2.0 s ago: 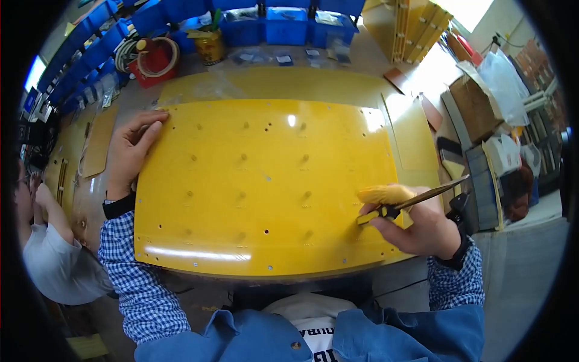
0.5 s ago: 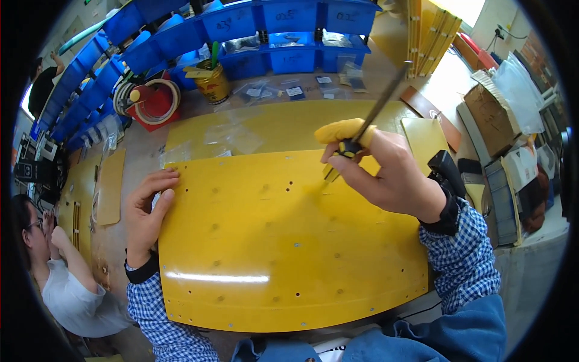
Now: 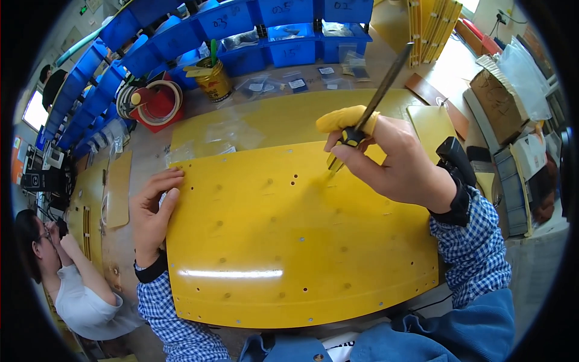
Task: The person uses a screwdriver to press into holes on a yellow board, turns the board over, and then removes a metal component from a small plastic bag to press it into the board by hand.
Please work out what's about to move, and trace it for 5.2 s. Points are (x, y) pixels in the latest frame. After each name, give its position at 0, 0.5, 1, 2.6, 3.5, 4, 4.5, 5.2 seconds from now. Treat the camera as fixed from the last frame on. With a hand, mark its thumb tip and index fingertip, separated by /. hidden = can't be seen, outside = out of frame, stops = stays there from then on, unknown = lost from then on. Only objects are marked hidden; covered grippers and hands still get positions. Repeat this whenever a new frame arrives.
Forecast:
yellow and black screwdriver: (356, 131) (351, 134) (343, 143) (350, 138) (342, 143) (352, 141) (371, 164) (354, 184)
right hand: (332, 156)/(330, 130) (329, 157)/(327, 133) (326, 164)/(324, 140) (334, 159)/(329, 131) (332, 165)/(331, 146) (333, 164)/(330, 143) (344, 186)/(338, 158) (344, 204)/(334, 185)

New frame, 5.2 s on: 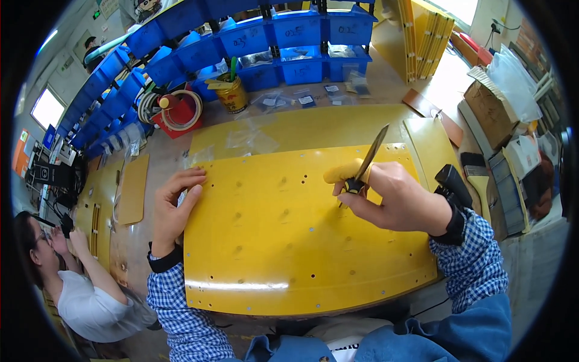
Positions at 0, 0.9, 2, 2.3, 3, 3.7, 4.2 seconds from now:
yellow and black screwdriver: (357, 180) (368, 174) (364, 185) (367, 182) (354, 184) (372, 173) (360, 189)

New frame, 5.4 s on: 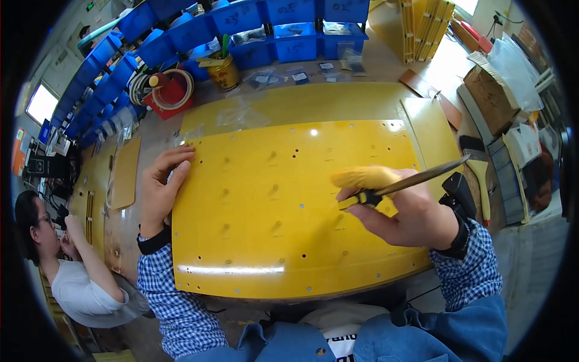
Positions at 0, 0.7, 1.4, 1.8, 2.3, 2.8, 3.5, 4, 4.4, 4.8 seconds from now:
yellow and black screwdriver: (377, 194) (366, 201) (382, 203) (369, 208) (388, 196) (367, 205) (389, 255) (400, 244) (383, 243) (393, 247)
right hand: (350, 212)/(343, 182) (348, 213)/(337, 185) (349, 220)/(340, 193) (347, 221)/(337, 191) (354, 216)/(348, 186) (352, 221)/(338, 193) (358, 264)/(338, 243) (361, 261)/(349, 237) (360, 260)/(347, 236) (356, 261)/(340, 236)

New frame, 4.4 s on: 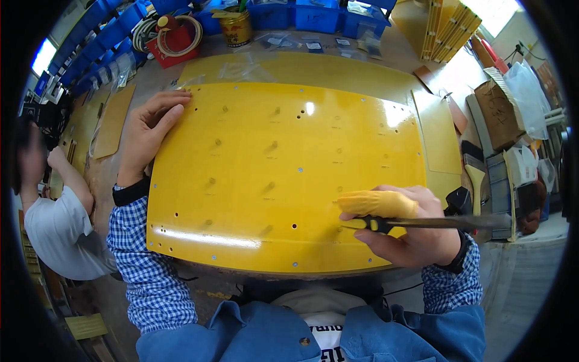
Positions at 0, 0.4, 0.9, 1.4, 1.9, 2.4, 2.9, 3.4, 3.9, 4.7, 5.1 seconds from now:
yellow and black screwdriver: (387, 223) (400, 227) (394, 224) (389, 227) (389, 231) (391, 228) (396, 235) (409, 232) (399, 226) (404, 183) (315, 48)
left hand: (179, 107)/(188, 101) (180, 107)/(189, 100) (179, 108)/(188, 100) (180, 107)/(189, 100) (181, 108)/(190, 100) (181, 107)/(189, 98) (181, 106)/(190, 98) (180, 107)/(188, 98) (180, 106)/(189, 98) (183, 104)/(191, 97) (190, 114)/(194, 107)
right hand: (359, 238)/(351, 208) (355, 239)/(346, 206) (358, 240)/(350, 204) (355, 243)/(346, 214) (359, 245)/(348, 219) (365, 242)/(354, 213) (358, 247)/(350, 210) (360, 241)/(353, 210) (357, 239)/(347, 208) (374, 200)/(360, 170) (292, 74)/(285, 52)

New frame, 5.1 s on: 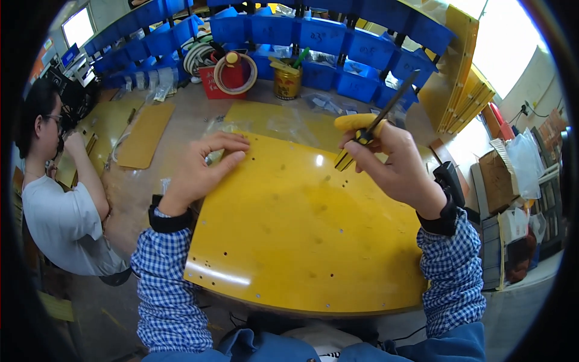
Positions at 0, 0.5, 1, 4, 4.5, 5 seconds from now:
yellow and black screwdriver: (369, 130) (343, 146) (347, 145) (345, 150) (352, 180) (347, 180)
right hand: (348, 149)/(343, 127) (326, 163)/(323, 140) (331, 160)/(327, 136) (328, 166)/(323, 144) (324, 198)/(322, 169) (324, 197)/(324, 171)

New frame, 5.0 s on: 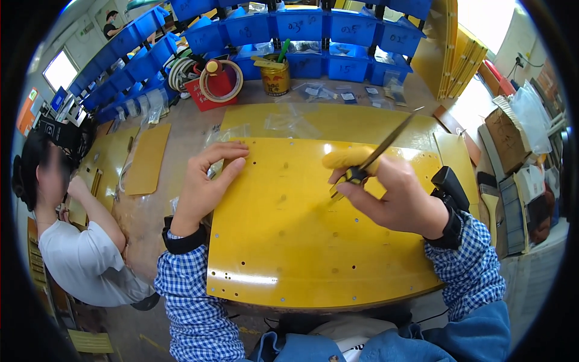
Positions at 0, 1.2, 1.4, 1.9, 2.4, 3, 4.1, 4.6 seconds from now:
yellow and black screwdriver: (361, 169) (366, 163) (365, 165) (356, 170) (353, 172) (353, 175) (369, 166) (297, 115)
right hand: (341, 191)/(336, 164) (341, 186)/(337, 157) (343, 186)/(335, 159) (340, 187)/(332, 160) (340, 190)/(333, 164) (341, 192)/(331, 166) (340, 190)/(335, 165) (283, 135)/(280, 116)

